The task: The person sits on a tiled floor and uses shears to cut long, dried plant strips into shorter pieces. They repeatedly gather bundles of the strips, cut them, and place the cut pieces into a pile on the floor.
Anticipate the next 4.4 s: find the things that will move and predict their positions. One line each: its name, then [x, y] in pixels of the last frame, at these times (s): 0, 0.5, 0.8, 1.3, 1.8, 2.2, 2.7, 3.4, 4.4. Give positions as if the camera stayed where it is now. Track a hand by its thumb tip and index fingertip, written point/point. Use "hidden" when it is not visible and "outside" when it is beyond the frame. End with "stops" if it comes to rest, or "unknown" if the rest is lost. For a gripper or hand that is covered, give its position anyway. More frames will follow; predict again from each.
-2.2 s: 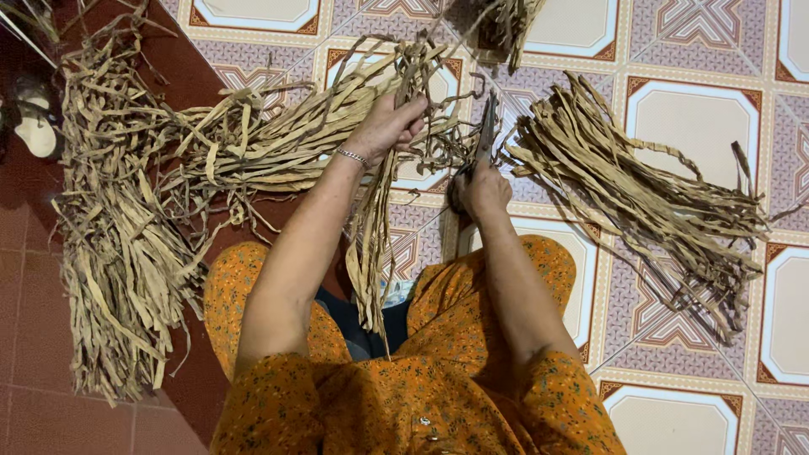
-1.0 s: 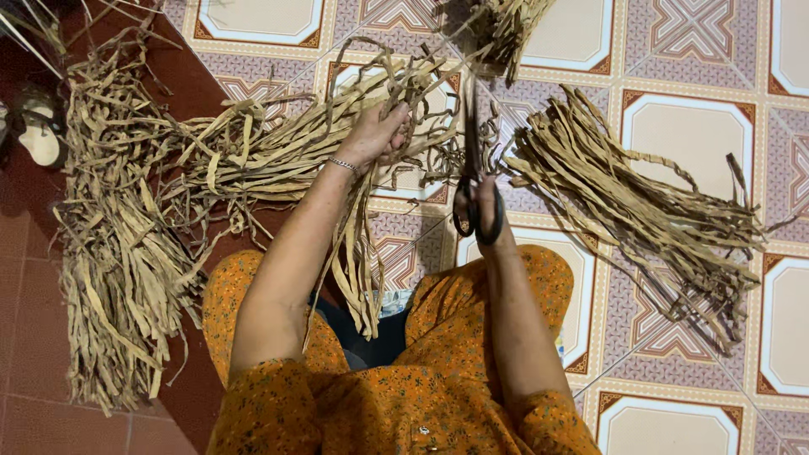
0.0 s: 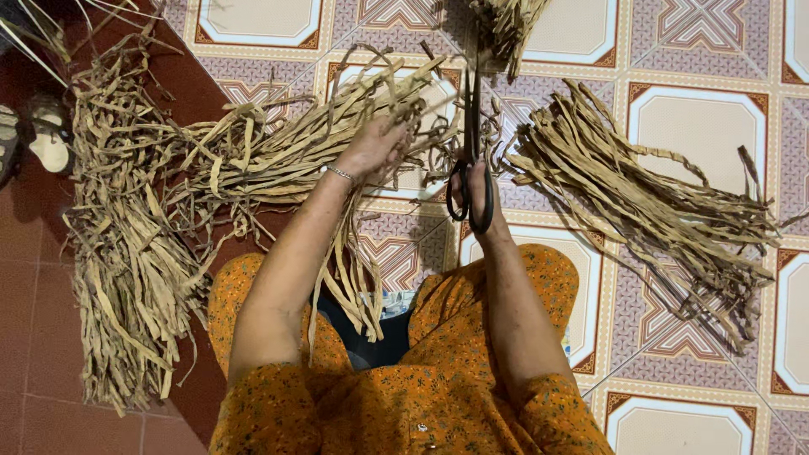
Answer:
black-handled shears: [471, 154] [480, 160] [440, 188] [450, 177] [425, 188] [432, 182] [446, 177] [426, 190] [438, 182]
left hand: [405, 128]/[405, 133] [406, 121]/[390, 98] [386, 97]/[388, 115] [385, 105]/[393, 122] [390, 113]/[389, 117] [396, 128]/[396, 108] [399, 134]/[402, 119] [390, 121]/[389, 114] [393, 125]/[389, 104]
right hand: [482, 161]/[456, 157] [487, 165]/[462, 161] [460, 180]/[421, 192] [459, 174]/[429, 181] [466, 189]/[402, 189] [482, 172]/[404, 185] [459, 176]/[422, 177] [440, 194]/[412, 189] [458, 192]/[425, 182]

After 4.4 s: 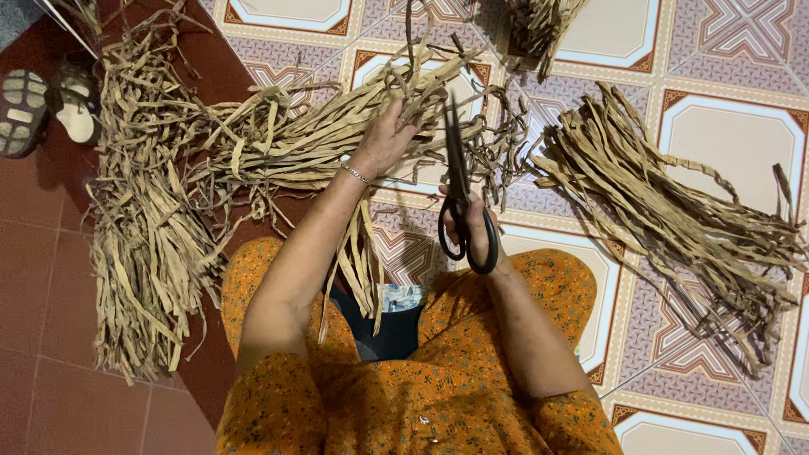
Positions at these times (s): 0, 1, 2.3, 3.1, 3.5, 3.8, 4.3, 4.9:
black-handled shears: [460, 190] [497, 173] [493, 150] [452, 190] [459, 172] [490, 163] [474, 174] [434, 183]
bundle of dried plant strips: [364, 209] [360, 208] [330, 206] [327, 218] [326, 217] [331, 204] [342, 199] [348, 211]
left hand: [416, 125]/[414, 102] [424, 125]/[430, 115] [368, 151]/[375, 147] [375, 158]/[384, 151] [373, 155]/[382, 146] [373, 116]/[376, 118] [382, 111]/[380, 110] [401, 128]/[392, 126]
right hand: [481, 202]/[445, 187] [511, 175]/[473, 169] [505, 140]/[471, 151] [449, 207]/[463, 173] [462, 176]/[459, 180] [489, 159]/[489, 166] [505, 185]/[462, 167] [465, 179]/[417, 183]

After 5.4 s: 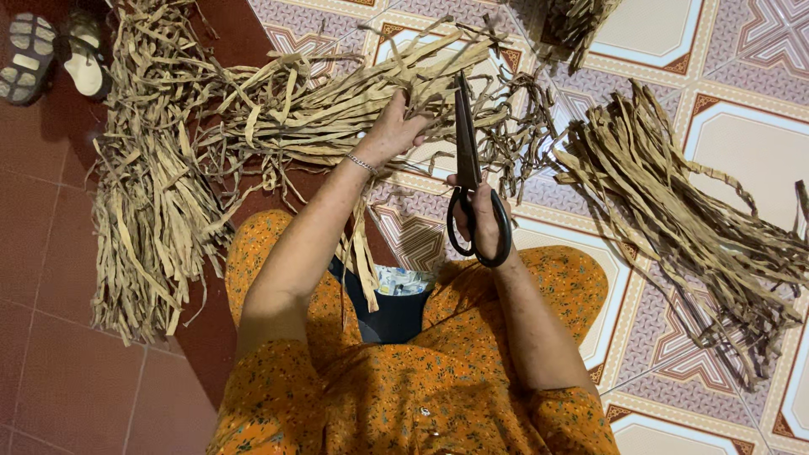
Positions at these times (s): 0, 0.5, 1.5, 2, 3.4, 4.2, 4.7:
bundle of dried plant strips: [362, 205] [362, 209] [402, 179] [540, 184] hidden hidden hidden
stack of trimmed dried strips: [676, 222] [676, 222] [676, 222] [676, 222] [708, 224] [780, 240] [773, 253]
loose fan of long dried strips: [335, 111] [335, 111] [335, 111] [335, 111] [335, 111] [335, 111] [338, 94]
left hand: [427, 120]/[421, 106] [436, 115]/[428, 105] [475, 80]/[468, 99] [545, 175]/[549, 78] [404, 177]/[403, 160] [389, 160]/[385, 147] [386, 137]/[381, 112]
right hand: [484, 183]/[452, 178] [481, 187]/[459, 180] [452, 182]/[467, 161] [568, 152]/[547, 150] [655, 226]/[675, 139] [721, 239]/[759, 217] [583, 190]/[600, 173]

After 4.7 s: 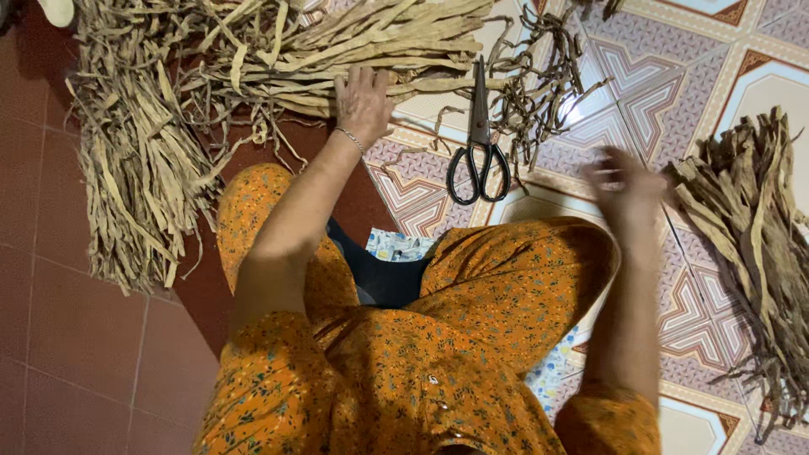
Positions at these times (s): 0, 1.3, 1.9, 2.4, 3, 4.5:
handful of long dried strips: hidden [416, 98] [473, 118] [460, 122] [606, 194] [449, 172]
loose fan of long dried strips: [341, 61] [302, 34] stops
left hand: [390, 103]/[386, 77] [423, 107]/[428, 99] [427, 135]/[435, 130] [370, 157]/[380, 87] [281, 109]/[292, 58] [437, 93]/[437, 77]
right hand: [583, 169]/[602, 152] [482, 125]/[491, 117] [478, 109]/[479, 99] [504, 99]/[484, 98] [764, 150]/[748, 180] [452, 106]/[449, 105]

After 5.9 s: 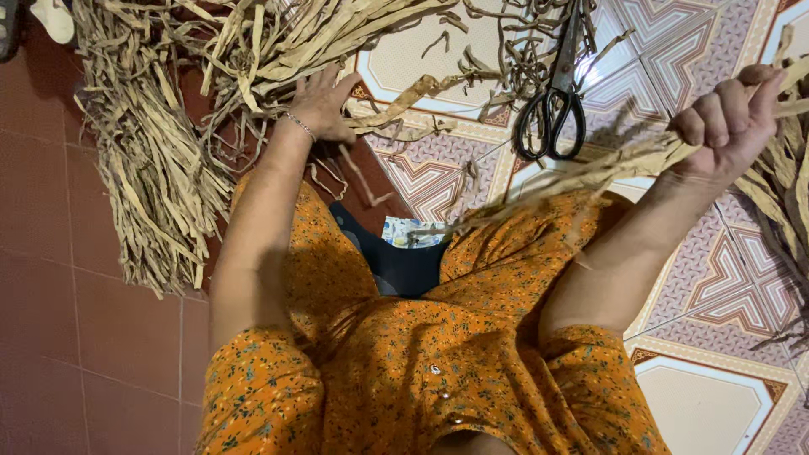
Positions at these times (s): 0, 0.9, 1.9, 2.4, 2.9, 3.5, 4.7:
handful of long dried strips: [626, 164] [495, 126] [583, 129] [526, 111] [505, 104] [620, 121] [479, 104]
left hand: [350, 144]/[356, 75] [458, 69]/[457, 64] [339, 108]/[345, 99] [434, 23]/[427, 21] [504, 93]/[496, 103] [295, 124]/[295, 109] [455, 57]/[463, 56]
right hand: [790, 77]/[762, 82] [499, 59]/[491, 62] [668, 41]/[651, 73] [550, 43]/[533, 49] [550, 48]/[532, 57] [725, 32]/[699, 60] [481, 62]/[478, 55]

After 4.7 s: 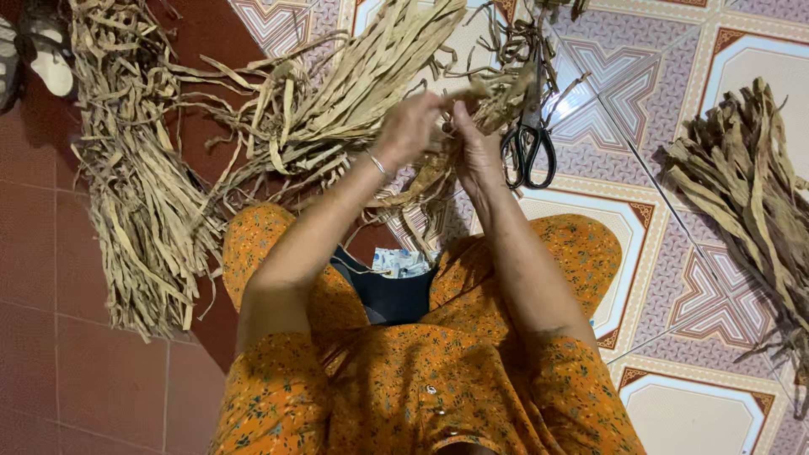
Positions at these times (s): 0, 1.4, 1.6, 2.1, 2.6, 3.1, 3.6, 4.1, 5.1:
handful of long dried strips: [461, 145] [504, 129] [513, 127] [516, 134] [628, 167] [553, 168] [495, 163] [482, 151] [483, 157]
loose fan of long dried strips: [335, 91] [344, 83] [341, 85] [356, 82] [332, 79] [335, 82] [326, 88] stops
left hand: [437, 104]/[444, 103] [296, 148]/[297, 94] [280, 136]/[285, 98] [272, 135]/[265, 101] [244, 139]/[223, 112] [282, 160]/[239, 89] [426, 108]/[428, 91] [446, 146]/[449, 127] [422, 87]/[425, 79]
right hand: [460, 109]/[457, 102] [558, 83]/[535, 91] [575, 82]/[554, 89] [548, 82]/[534, 92] [757, 111]/[720, 126] [595, 103]/[606, 106] [543, 94]/[524, 99] [522, 89]/[509, 90] [508, 97]/[498, 100]

